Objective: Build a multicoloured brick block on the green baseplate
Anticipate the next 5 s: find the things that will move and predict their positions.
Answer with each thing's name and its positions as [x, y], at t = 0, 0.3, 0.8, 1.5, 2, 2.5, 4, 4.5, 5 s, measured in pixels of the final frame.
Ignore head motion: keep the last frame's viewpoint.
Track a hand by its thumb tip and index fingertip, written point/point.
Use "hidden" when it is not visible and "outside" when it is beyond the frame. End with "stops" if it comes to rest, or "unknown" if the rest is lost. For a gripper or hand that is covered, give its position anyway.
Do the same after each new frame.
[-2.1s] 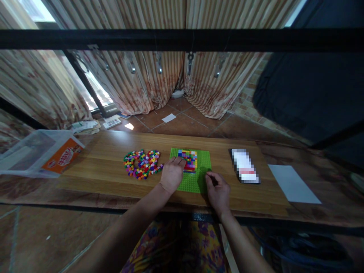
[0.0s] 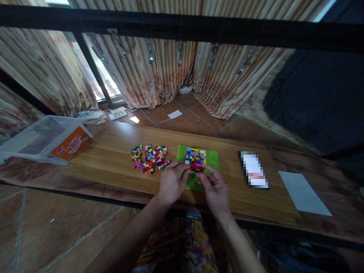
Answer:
small red brick: [189, 168] [191, 160] [192, 161] hidden hidden hidden hidden hidden hidden
left hand: [189, 170]/[192, 170] [191, 162]/[192, 162] [191, 163]/[192, 161] [188, 169]/[194, 162] [186, 171]/[193, 162] [165, 176]/[169, 168] [193, 162]/[193, 159] [194, 168]/[196, 164] [192, 172]/[196, 165]
right hand: [202, 175]/[203, 166] [219, 176]/[220, 171] [220, 180]/[219, 174] [219, 180]/[217, 176] [218, 180]/[216, 176] [218, 181]/[215, 176] [218, 181]/[214, 177] stops

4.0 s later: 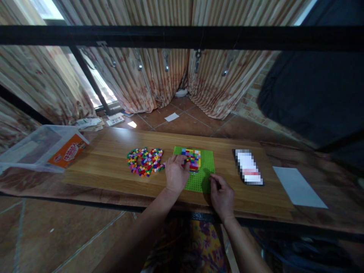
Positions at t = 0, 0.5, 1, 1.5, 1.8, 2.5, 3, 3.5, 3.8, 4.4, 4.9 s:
left hand: [188, 163]/[187, 160] [189, 168]/[191, 165] [187, 173]/[191, 165] [162, 179]/[165, 170] [162, 174]/[165, 168] [180, 165]/[184, 163] [186, 165]/[186, 161] [184, 164]/[188, 160] [186, 165]/[188, 165] [186, 164]/[188, 168] [176, 173]/[180, 168]

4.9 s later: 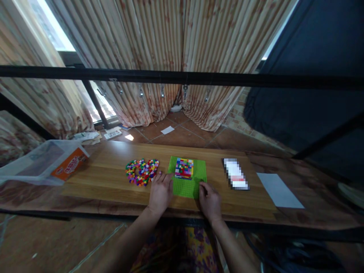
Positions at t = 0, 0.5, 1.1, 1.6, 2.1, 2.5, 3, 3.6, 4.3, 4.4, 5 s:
left hand: [171, 181]/[175, 176] [161, 193]/[164, 189] [160, 195]/[164, 189] [160, 196]/[165, 189] [161, 194]/[165, 189] [161, 193]/[166, 188] [167, 177]/[168, 173] [161, 173]/[165, 172] [159, 172]/[161, 174] [158, 172]/[160, 173] [158, 169]/[160, 169]
right hand: [202, 187]/[198, 184] [203, 187]/[198, 184] [200, 188]/[200, 186] [199, 189]/[200, 186] [201, 187]/[198, 185] [202, 187]/[198, 185] [205, 171]/[205, 166] [198, 170]/[199, 166] [197, 170]/[200, 167] [197, 170]/[200, 167] [199, 168]/[201, 167]

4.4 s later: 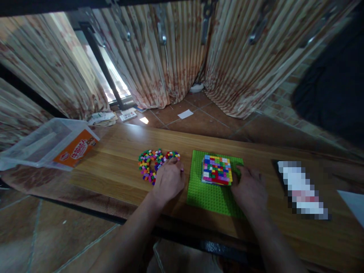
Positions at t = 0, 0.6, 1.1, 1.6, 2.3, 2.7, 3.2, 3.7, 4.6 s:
small pink-purple brick: hidden [179, 164] [198, 167] [207, 168] [210, 169] [210, 168] hidden hidden hidden
left hand: [180, 171]/[182, 172] [179, 166]/[182, 167] [196, 170]/[203, 170] [206, 170]/[213, 170] [209, 171]/[215, 174] [207, 171]/[210, 168] [208, 173]/[212, 174] [208, 174]/[213, 173] [170, 157]/[174, 154]

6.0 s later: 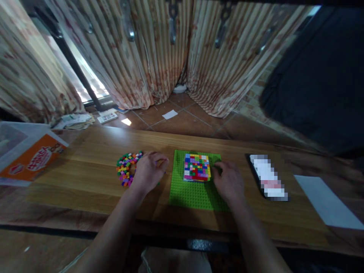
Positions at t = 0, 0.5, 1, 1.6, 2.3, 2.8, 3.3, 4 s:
small pale pink brick: [168, 161] [188, 167] [190, 170] [191, 172] [191, 170] hidden hidden hidden
left hand: [167, 161]/[170, 163] [187, 169]/[190, 168] [190, 170]/[194, 171] [189, 171]/[191, 173] [189, 168]/[191, 170] [190, 169]/[190, 173] [186, 167]/[188, 171] [158, 162]/[161, 159]

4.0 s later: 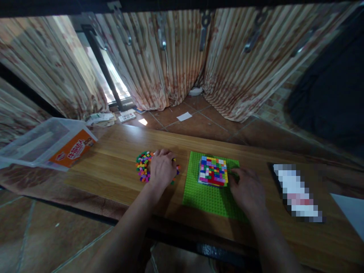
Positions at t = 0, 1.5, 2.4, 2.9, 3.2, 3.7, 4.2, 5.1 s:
left hand: [174, 161]/[177, 159] [200, 172]/[206, 165] [203, 170]/[207, 161] [204, 169]/[203, 162] [205, 169]/[203, 161] [203, 167]/[203, 163] [204, 167]/[203, 164] [193, 163]/[195, 160]

